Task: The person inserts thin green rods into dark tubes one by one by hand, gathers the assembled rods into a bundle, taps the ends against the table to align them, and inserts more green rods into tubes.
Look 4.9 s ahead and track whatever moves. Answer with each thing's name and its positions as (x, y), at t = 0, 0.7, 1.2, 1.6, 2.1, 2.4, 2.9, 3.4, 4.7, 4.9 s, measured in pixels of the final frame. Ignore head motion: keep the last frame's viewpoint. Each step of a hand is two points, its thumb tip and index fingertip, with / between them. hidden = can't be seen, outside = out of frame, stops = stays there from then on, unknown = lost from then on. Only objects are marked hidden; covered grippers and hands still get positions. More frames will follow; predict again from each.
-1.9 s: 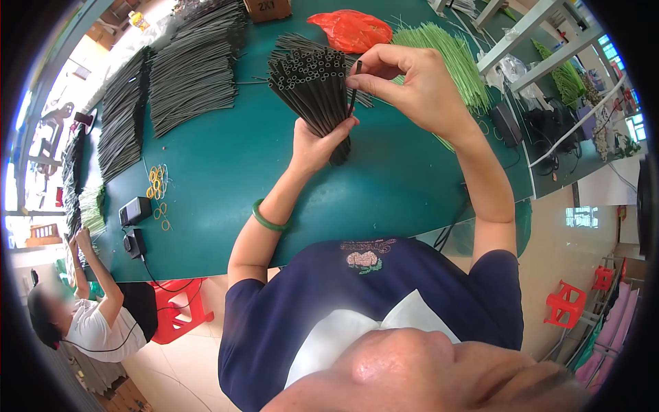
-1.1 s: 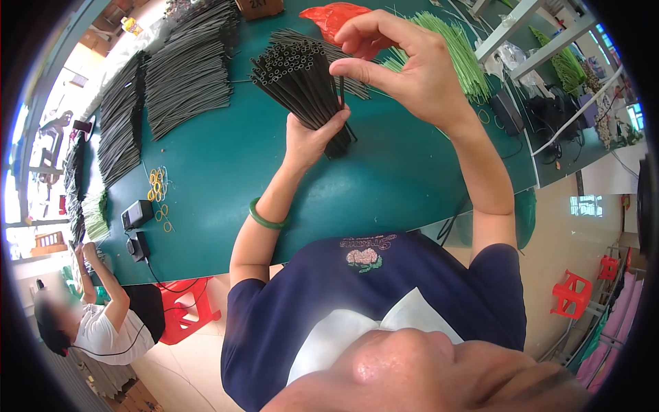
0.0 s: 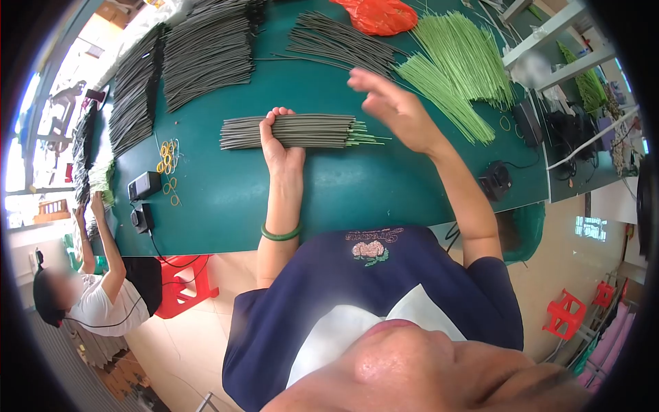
bundle of dark tubes with green rods: (290, 132) (268, 134) (301, 134) (329, 147) (329, 148) (309, 158) (330, 151) (307, 158) (206, 78) (206, 77)
left hand: (272, 112)/(272, 112) (264, 114)/(267, 114) (303, 127)/(312, 119) (188, 154)/(207, 121) (208, 166)/(240, 120) (209, 170)/(252, 118) (204, 188)/(236, 121) (209, 175)/(248, 121) (203, 47)/(178, 76) (205, 49)/(182, 77)
right hand: (364, 109)/(356, 74) (322, 139)/(335, 84) (366, 164)/(360, 140) (387, 184)/(381, 165) (385, 185)/(377, 166) (386, 186)/(378, 167) (387, 184)/(380, 165) (385, 183)/(376, 165) (317, 137)/(309, 114) (324, 141)/(317, 119)

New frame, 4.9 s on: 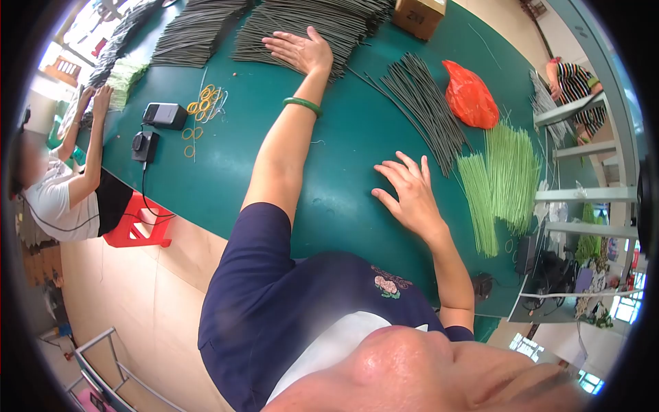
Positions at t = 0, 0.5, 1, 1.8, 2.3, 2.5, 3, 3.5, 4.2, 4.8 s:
bundle of dark tubes: (424, 108) (424, 108) (428, 110) (429, 105) (443, 104) (454, 91) (476, 136) (405, 146) (371, 188) (386, 185)
left hand: (312, 25)/(271, 35) (313, 43)/(275, 39) (291, 55)/(257, 51) (311, 40)/(271, 53) (304, 53)/(269, 54) (339, 79)/(315, 58) (468, 178)/(471, 137) (443, 189)/(446, 180) (395, 188)/(395, 181) (400, 203)/(415, 188)
right hand: (376, 193)/(380, 168) (422, 141)/(448, 114) (426, 135)/(442, 125) (439, 123)/(440, 118) (456, 117)/(456, 113) (458, 110)/(462, 106) (450, 169)/(449, 153) (405, 207)/(412, 188) (412, 239)/(431, 212) (414, 230)/(419, 224)

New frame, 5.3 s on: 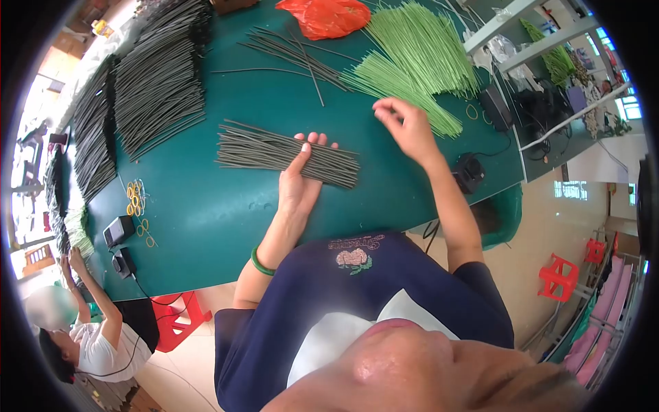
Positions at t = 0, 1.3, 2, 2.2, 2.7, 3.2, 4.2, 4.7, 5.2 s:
bundle of dark tubes: (288, 154) (280, 154) (285, 156) (279, 157) (286, 158) (273, 162) (273, 156) (274, 157) (278, 157)
thin green rod: hidden (402, 170) (391, 174) (388, 181) (382, 173) (388, 169) (400, 161) (394, 161) (386, 164)
single dark tube: hidden hidden hidden hidden hidden (368, 163) (365, 163) (364, 162) (355, 159)
left hand: (306, 145)/(304, 135) (300, 146)/(295, 140) (307, 149)/(300, 142) (301, 147)/(294, 141) (310, 151)/(304, 143) (291, 147)/(286, 140) (297, 146)/(289, 136) (298, 147)/(290, 138) (305, 149)/(298, 141)
right hand: (376, 114)/(376, 108) (393, 169)/(391, 164) (379, 174)/(380, 158) (397, 181)/(400, 163) (388, 174)/(384, 160) (414, 168)/(414, 162) (403, 161)/(400, 159) (394, 160)/(392, 158) (386, 171)/(385, 155)

